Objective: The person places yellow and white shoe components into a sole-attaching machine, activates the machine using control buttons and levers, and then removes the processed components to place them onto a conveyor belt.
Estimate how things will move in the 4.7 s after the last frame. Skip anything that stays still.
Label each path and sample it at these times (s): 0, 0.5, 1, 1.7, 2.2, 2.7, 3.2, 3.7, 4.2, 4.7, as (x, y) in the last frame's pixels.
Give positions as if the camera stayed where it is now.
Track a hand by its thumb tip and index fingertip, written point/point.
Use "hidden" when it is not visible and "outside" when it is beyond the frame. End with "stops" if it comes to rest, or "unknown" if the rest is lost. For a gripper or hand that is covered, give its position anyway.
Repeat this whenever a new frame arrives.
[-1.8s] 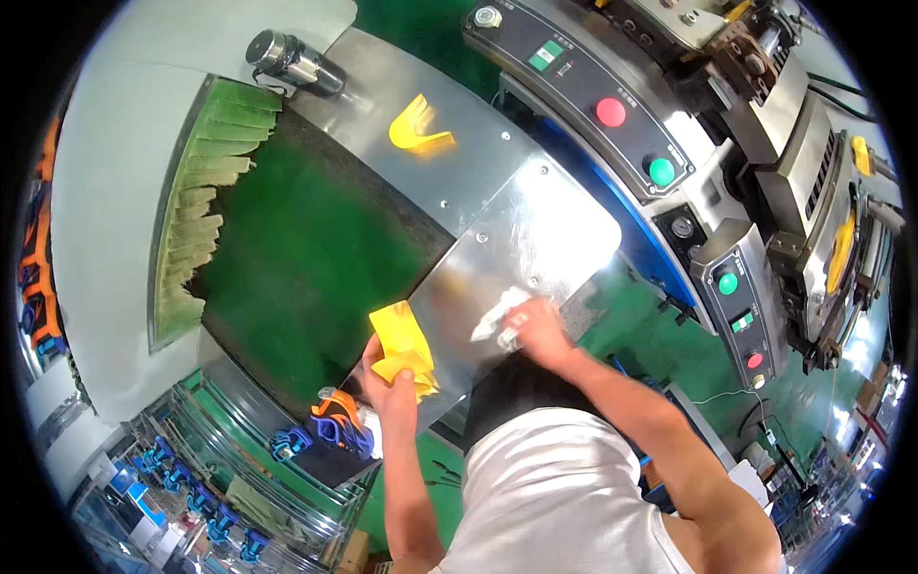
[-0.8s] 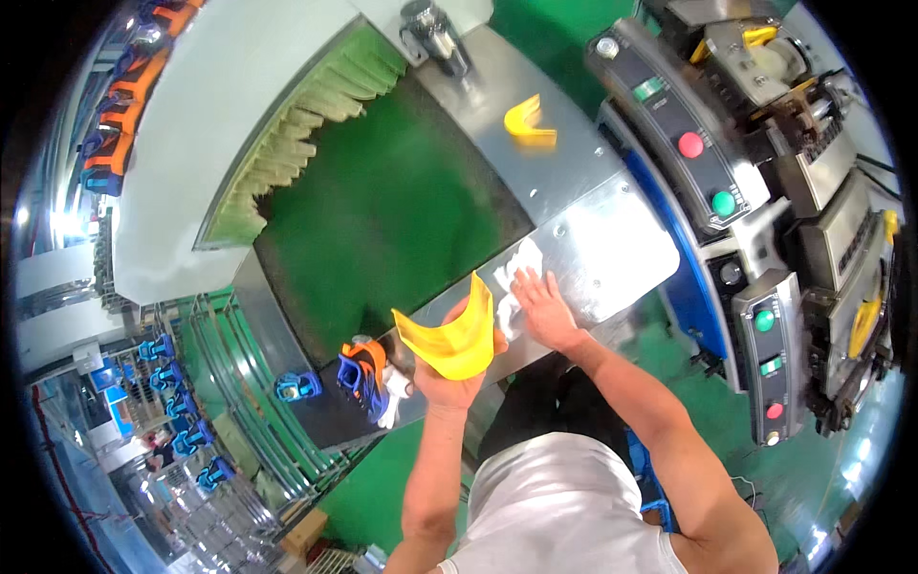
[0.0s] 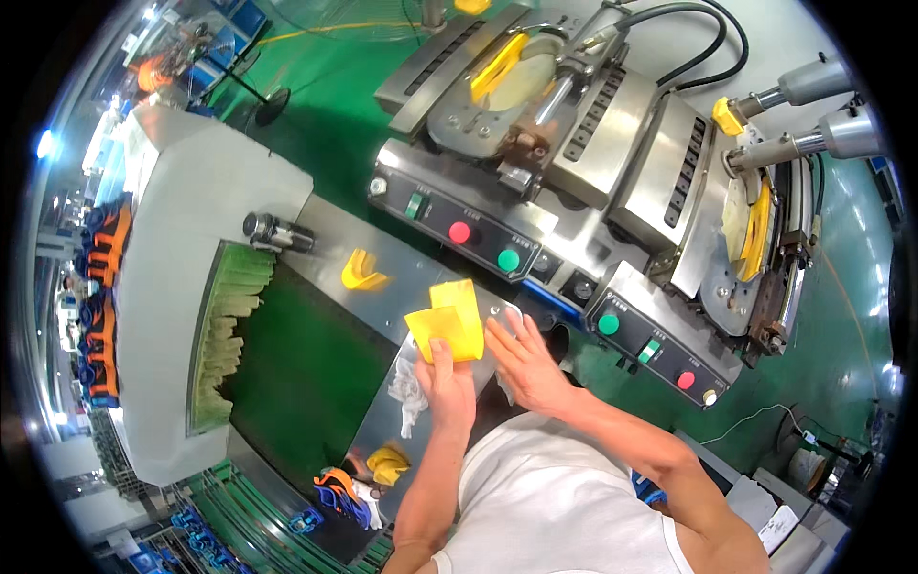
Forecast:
large yellow U-shaped heel pad: (448, 324) (568, 273) (614, 297) (747, 190) (758, 207) (738, 193) (705, 160) hidden hidden hidden
yellow U-shaped heel pad: (360, 273) (360, 273) (360, 273) (360, 273) (360, 273) (360, 273) (360, 273) (360, 273) (365, 269) (335, 318)
left hand: (437, 341)/(436, 318) (588, 317)/(562, 225) (609, 271)/(606, 275) (590, 261)/(593, 260) (507, 310)/(507, 307) (496, 316)/(493, 306) (511, 338)/(508, 328) (400, 397)/(388, 393) (383, 280)/(360, 255) (312, 327)/(352, 292)
right hand: (504, 367)/(489, 333) (622, 351)/(627, 294) (641, 326)/(646, 276) (750, 201)/(748, 206) (743, 209)/(740, 211) (726, 187)/(720, 201) (716, 157)/(706, 158) (768, 212)/(764, 203) (572, 389)/(579, 373) (427, 316)/(422, 303)

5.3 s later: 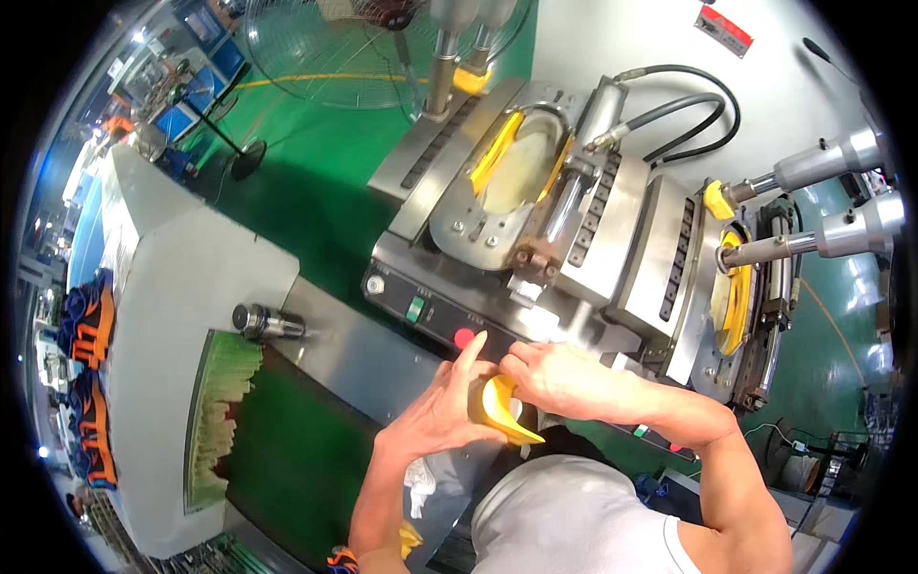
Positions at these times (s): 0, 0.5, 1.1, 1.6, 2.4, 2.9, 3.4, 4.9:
yellow U-shaped heel pad: (502, 409) (522, 154) (556, 138) (564, 140) (534, 130) stops
stack of yellow heel pads: (409, 538) (409, 538) (409, 538) (409, 538) (409, 538) (409, 538) (403, 538) (446, 518)
white wiping cloth: (419, 484) (419, 484) (419, 484) (419, 484) (419, 484) (418, 480) (436, 435) (621, 441)
left hand: (500, 433)/(482, 335) (394, 358)/(359, 330) (438, 431)/(423, 422) (432, 431)/(415, 419) (423, 528)/(411, 526) (426, 571)/(414, 570) (405, 556)/(390, 539) (436, 509)/(438, 498)
right hand: (518, 391)/(519, 372) (543, 149)/(544, 139) (564, 134)/(569, 129) (547, 163)/(551, 161) (418, 342)/(402, 328) (433, 494)/(409, 472) (443, 418)/(432, 402) (623, 436)/(625, 416)

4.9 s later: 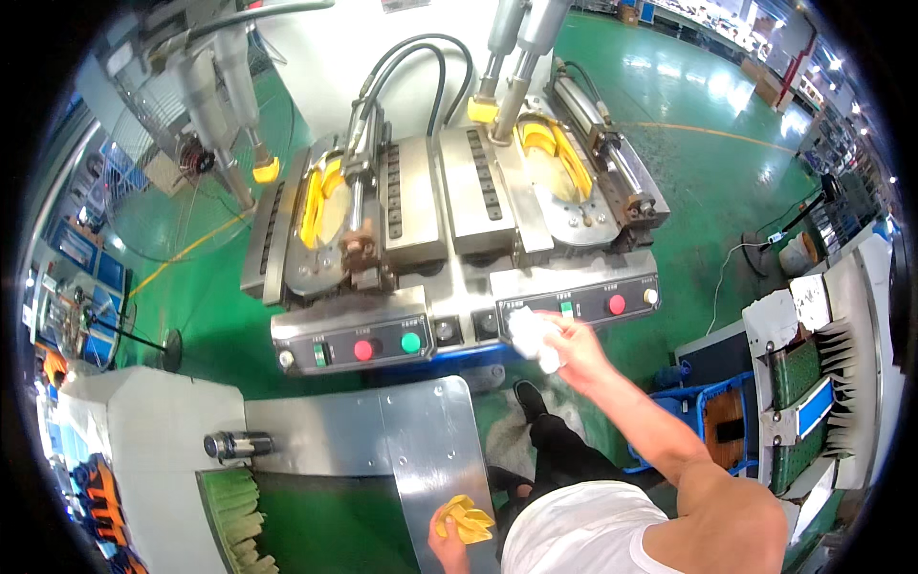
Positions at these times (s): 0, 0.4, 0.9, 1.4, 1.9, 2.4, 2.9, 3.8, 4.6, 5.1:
stack of yellow heel pads: (465, 519) (468, 438) (478, 419) (429, 469) (423, 509) (400, 493) (443, 541) (464, 562) (459, 565) (458, 555)
white wiping cloth: (532, 336) (495, 182) (494, 106) (477, 215) (289, 225) (286, 264) (271, 374) (448, 398) (460, 378) (452, 518)
left hand: (453, 517)/(450, 507) (452, 433)/(451, 426) (463, 426)/(458, 421) (419, 475)/(410, 471) (427, 525)/(420, 523) (397, 504)/(392, 502) (440, 551)/(433, 553) (459, 568)/(451, 568) (448, 572)/(437, 570) (449, 560)/(438, 556)
right hand: (539, 333)/(529, 318) (509, 196)/(498, 186) (498, 116)/(493, 112) (475, 208)/(461, 207) (299, 210)/(294, 207) (290, 246)/(282, 248) (273, 353)/(265, 354) (458, 410)/(438, 412) (462, 383)/(461, 377) (452, 517)/(448, 516)

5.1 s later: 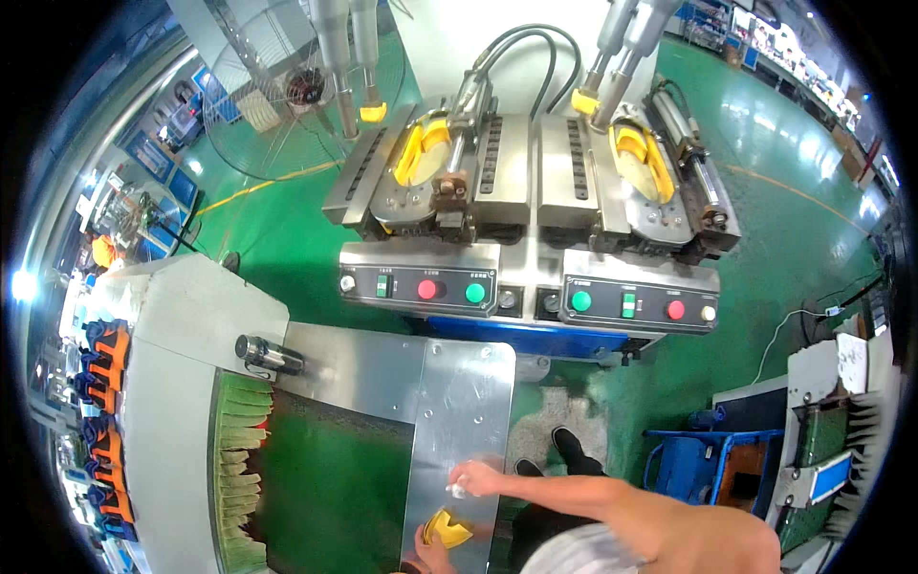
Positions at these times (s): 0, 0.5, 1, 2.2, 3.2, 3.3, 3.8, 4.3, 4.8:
white wiping cloth: (458, 486) (631, 219) (605, 182) (631, 181) (613, 175) (612, 180) (615, 162) (622, 197) (623, 178)
left hand: (436, 532)/(427, 525) (446, 522)/(415, 524) (458, 440)/(433, 439) (493, 451)/(477, 449) (541, 485)/(527, 483) (541, 485)/(533, 482) (546, 479)/(533, 479) (555, 477)/(543, 475) (550, 471)/(538, 475)
right hand: (457, 485)/(453, 483) (642, 206)/(638, 198) (612, 193)/(608, 194) (636, 191)/(632, 185) (620, 181)/(618, 175) (622, 191)/(620, 191) (624, 166)/(625, 163) (628, 192)/(627, 190) (628, 175)/(629, 171)

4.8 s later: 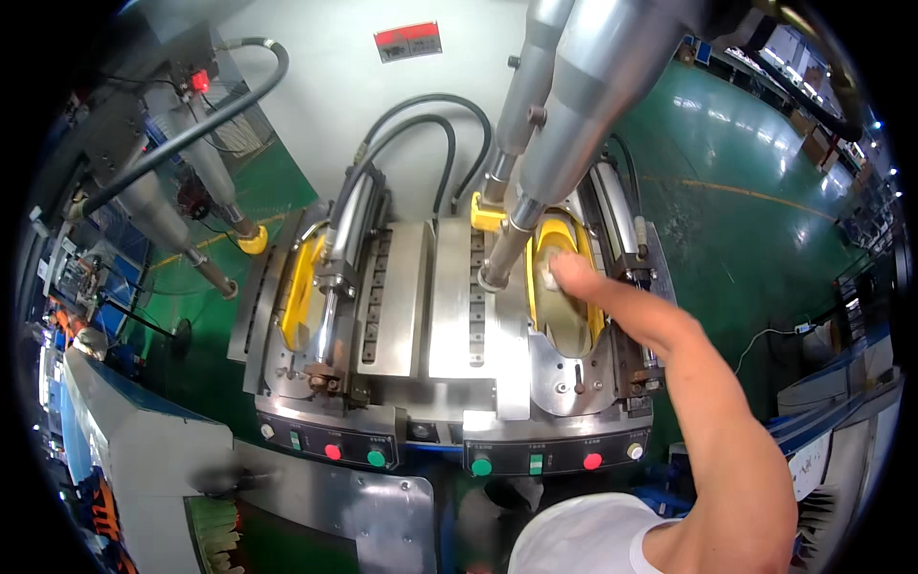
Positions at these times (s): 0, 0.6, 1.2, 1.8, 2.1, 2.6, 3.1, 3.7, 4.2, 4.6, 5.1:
white wiping cloth: (551, 273) (546, 331) (542, 343) (545, 343) (569, 346) (573, 333) stops
left hand: (487, 561)/(478, 562) (457, 514)/(447, 507) (490, 517)/(477, 510) (485, 507)/(468, 506) (495, 467)/(474, 465) (532, 482)/(522, 485) outside outside (360, 475)/(360, 473) (396, 432)/(392, 424) (378, 360)/(378, 354)
right hand: (557, 270)/(558, 264) (556, 343)/(550, 336) (555, 348)/(550, 342) (559, 343)/(554, 343) (562, 349)/(545, 338) (695, 291)/(688, 296) (676, 306)/(678, 311) (661, 340)/(659, 346) (709, 266)/(706, 271) (744, 257)/(736, 264) (639, 194)/(620, 181)

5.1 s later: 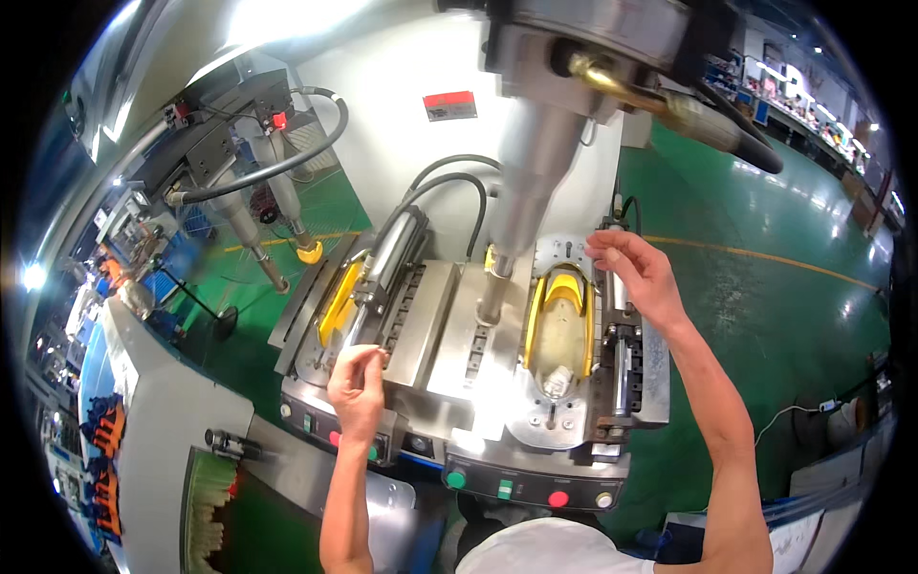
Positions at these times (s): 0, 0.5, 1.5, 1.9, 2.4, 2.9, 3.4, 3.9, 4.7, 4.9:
left hand: (376, 359)/(376, 354) (384, 400)/(385, 397) outside (307, 572)/(302, 565) (306, 533)/(306, 527) (351, 464)/(350, 461) (487, 38)/(478, 16) outside outside outside
right hand: (611, 254)/(597, 241) (529, 270)/(538, 263) (539, 336)/(557, 319) (502, 539)/(512, 526) (523, 568)/(531, 561) (593, 482)/(597, 461) (599, 171)/(598, 160) (526, 147)/(549, 126) (530, 138)/(547, 128) (527, 137)/(545, 128)

